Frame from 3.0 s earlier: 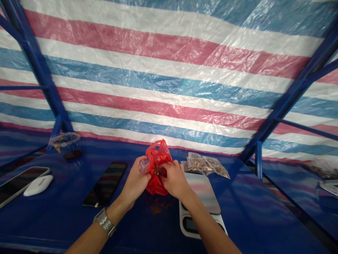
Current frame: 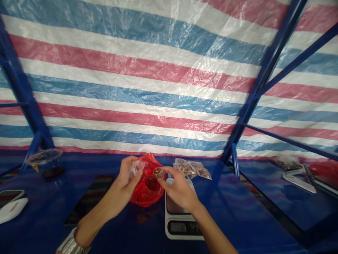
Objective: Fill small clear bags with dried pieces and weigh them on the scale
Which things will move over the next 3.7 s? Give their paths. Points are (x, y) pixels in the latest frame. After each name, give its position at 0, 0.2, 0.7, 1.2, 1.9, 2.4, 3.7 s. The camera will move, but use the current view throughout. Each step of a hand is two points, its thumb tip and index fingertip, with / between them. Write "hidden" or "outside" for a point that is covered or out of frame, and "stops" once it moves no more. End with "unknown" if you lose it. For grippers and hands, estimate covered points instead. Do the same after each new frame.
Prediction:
red plastic bag: (147, 182) (147, 182) (147, 182) (147, 182) (147, 182) (147, 182) (135, 181)
small clear bag of dried pieces: hidden (149, 175) (152, 179) (143, 177) (133, 176) (135, 177) (119, 183)
small clear measuring cup: (159, 173) (161, 170) (156, 176) (146, 174) (136, 171) (138, 172) (151, 182)
right hand: (161, 178)/(158, 174) (164, 177)/(161, 168) (163, 182)/(150, 171) (153, 177)/(140, 169) (146, 173)/(128, 167) (142, 174)/(131, 170) (155, 186)/(151, 181)

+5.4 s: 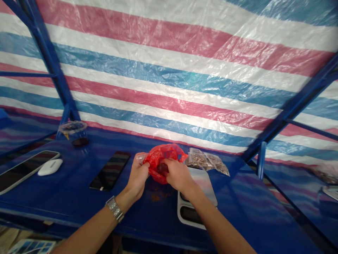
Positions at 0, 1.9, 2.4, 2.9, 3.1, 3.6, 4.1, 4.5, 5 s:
small clear bag of dried pieces: hidden (148, 168) (148, 165) (147, 163) (149, 161) (145, 164) (146, 166) (142, 154) (135, 143)
small clear measuring cup: (163, 168) (167, 170) (168, 170) (171, 166) (168, 168) (169, 169) (169, 171) (171, 164) (171, 163)
right hand: (168, 173)/(160, 166) (173, 175)/(164, 168) (175, 175)/(166, 169) (178, 167)/(172, 163) (175, 167)/(170, 163) (177, 169)/(169, 165) (174, 174)/(167, 170) (175, 169)/(169, 165) (174, 167)/(169, 163)

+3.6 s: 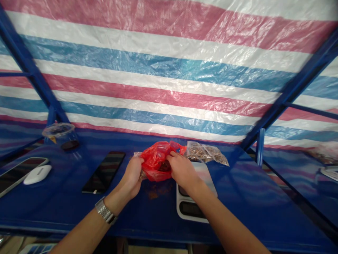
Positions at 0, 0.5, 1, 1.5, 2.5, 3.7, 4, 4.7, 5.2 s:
red plastic bag: (160, 160) (159, 161) (159, 156) (152, 156) stops
small clear bag of dried pieces: (139, 162) (141, 164) (134, 152) (123, 141) (156, 157) (153, 154) (143, 151) (148, 152) (159, 165)
small clear measuring cup: (166, 165) (166, 168) (168, 160) (168, 158) (161, 154) (160, 151) (163, 153) hidden hidden
left hand: (146, 162)/(147, 160) (147, 159)/(146, 158) (148, 153)/(143, 146) (136, 145)/(129, 132) (165, 159)/(164, 150) (161, 156)/(160, 147) (151, 148)/(150, 144) (155, 153)/(153, 143) (166, 170)/(169, 158)
right hand: (174, 164)/(166, 161) (172, 169)/(164, 166) (172, 165)/(166, 161) (170, 163)/(165, 159) (170, 155)/(155, 151) (163, 151)/(158, 146) (170, 154)/(162, 148) (168, 152)/(163, 152) (165, 158)/(167, 161)

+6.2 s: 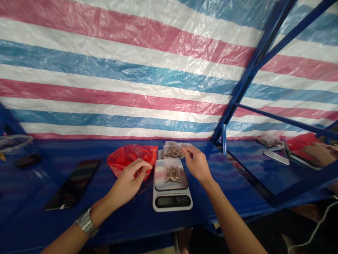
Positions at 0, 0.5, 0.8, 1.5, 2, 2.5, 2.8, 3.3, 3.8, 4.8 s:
red plastic bag: (132, 159) (132, 159) (132, 159) (132, 159) (132, 159) (132, 159) (132, 159) (132, 159) (132, 159) (126, 166)
small clear bag of dried pieces: (172, 173) (172, 173) (172, 173) (163, 176) (158, 170) (155, 170) (155, 169) (153, 171) (178, 155) (198, 167)
left hand: (147, 167)/(152, 170) (145, 165)/(149, 168) (146, 166)/(150, 169) (159, 167)/(159, 160) (158, 162)/(162, 163) (154, 158)/(153, 166) (155, 159)/(155, 165) (152, 162)/(153, 163) (133, 151)/(136, 153) (125, 186)/(132, 191)
right hand: (183, 149)/(180, 153) (184, 152)/(181, 152) (179, 156)/(177, 155) (167, 161)/(166, 163) (165, 155)/(168, 154) (163, 154)/(166, 153) (161, 157)/(164, 149) (154, 162)/(156, 155) (187, 146)/(186, 143) (148, 169)/(141, 166)

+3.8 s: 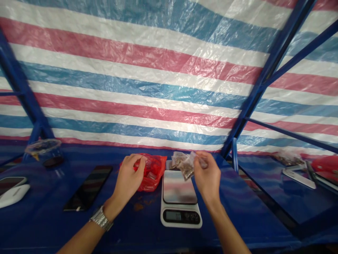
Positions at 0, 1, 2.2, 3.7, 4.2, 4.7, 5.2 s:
red plastic bag: (149, 172) (137, 175) (139, 178) (135, 177) stops
small clear bag of dried pieces: (189, 167) (210, 181) stops
left hand: (145, 160)/(148, 161) (136, 194)/(142, 200) (123, 173)/(131, 162) (133, 167)/(133, 156) (150, 166)/(150, 156) (147, 173)/(149, 162) (184, 164)/(185, 164)
right hand: (197, 158)/(196, 155) (158, 178)/(150, 175) (165, 180)/(155, 173) (211, 194)/(204, 179) (203, 171)/(194, 168) (214, 166)/(211, 166) (193, 155)/(197, 154)

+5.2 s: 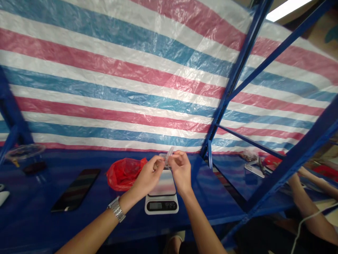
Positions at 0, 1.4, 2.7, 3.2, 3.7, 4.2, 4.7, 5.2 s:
empty clear zip bag: (169, 157) (111, 156) (117, 163) (133, 155) (178, 171) (171, 169) stops
small clear zip bag: hidden hidden hidden hidden hidden (172, 153) (136, 164) (139, 166)
left hand: (164, 162)/(165, 163) (132, 157)/(133, 165) (136, 172)/(136, 164) (137, 172)/(135, 157) (136, 167)/(137, 161) (135, 165)/(137, 166) (139, 164)/(138, 168) (143, 167)/(138, 172)
right hand: (171, 155)/(175, 154) (147, 159)/(147, 163) (140, 163)/(138, 158) (163, 158)/(162, 153) (193, 167)/(192, 165) (175, 153)/(174, 154) (140, 170)/(136, 170) (140, 170)/(139, 173)

